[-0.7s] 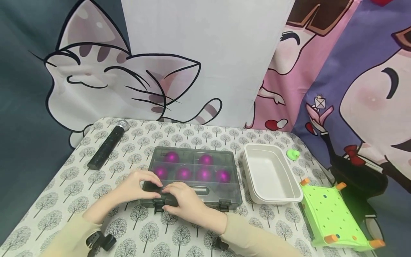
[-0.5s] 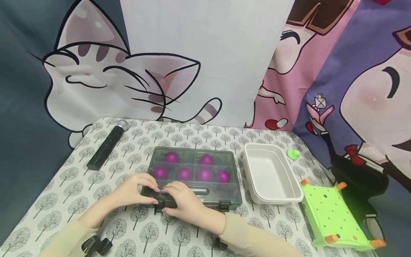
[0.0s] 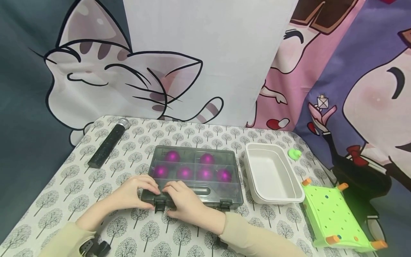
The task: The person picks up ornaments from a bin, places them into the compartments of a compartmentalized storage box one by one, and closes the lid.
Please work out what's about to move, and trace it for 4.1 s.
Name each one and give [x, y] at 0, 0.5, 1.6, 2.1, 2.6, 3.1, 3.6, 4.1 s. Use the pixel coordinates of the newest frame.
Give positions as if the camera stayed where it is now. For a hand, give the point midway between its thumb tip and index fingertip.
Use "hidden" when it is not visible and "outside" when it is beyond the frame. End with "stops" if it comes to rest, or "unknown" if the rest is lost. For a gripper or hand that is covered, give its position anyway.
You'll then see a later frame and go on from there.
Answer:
left hand: [156, 203] [156, 205] [156, 204] [157, 202] [157, 202] [166, 193] [201, 186] [217, 200]
right hand: [162, 203] [163, 205] [161, 202] [161, 200] [161, 200] [177, 197] [215, 186] [225, 194]

